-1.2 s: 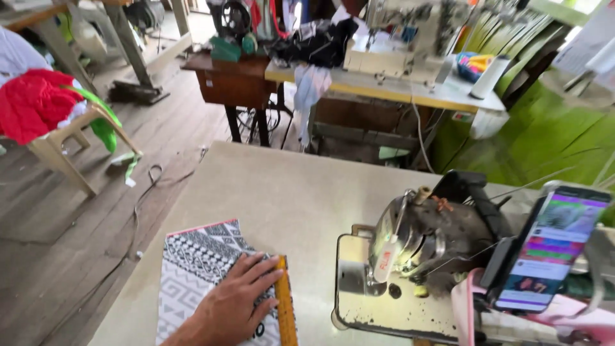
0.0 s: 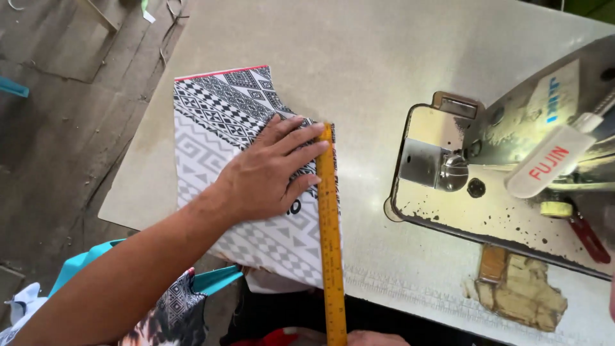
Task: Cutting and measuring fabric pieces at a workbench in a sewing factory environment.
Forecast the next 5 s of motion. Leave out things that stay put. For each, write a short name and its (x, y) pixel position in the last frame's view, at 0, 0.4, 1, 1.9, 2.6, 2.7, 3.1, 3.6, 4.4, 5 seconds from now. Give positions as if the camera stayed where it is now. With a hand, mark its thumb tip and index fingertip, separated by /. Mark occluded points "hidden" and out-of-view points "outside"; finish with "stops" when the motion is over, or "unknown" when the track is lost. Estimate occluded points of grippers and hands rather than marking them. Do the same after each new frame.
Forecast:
yellow-orange ruler: (331, 238) (332, 234) (333, 234) (332, 234) (331, 236) (331, 241) (327, 222) (316, 155) (328, 235) (325, 231)
small orange marking chalk: hidden hidden hidden (364, 234) (339, 206) (337, 211) hidden hidden (376, 206) (337, 209)
left hand: (318, 181)/(327, 147) (318, 179)/(329, 142) (327, 191)/(331, 141) (328, 202)/(330, 144) (328, 202)/(330, 143) (327, 205)/(333, 150) (319, 207)/(337, 196) (331, 217)/(343, 205) (328, 217)/(343, 193) (325, 217)/(341, 191)

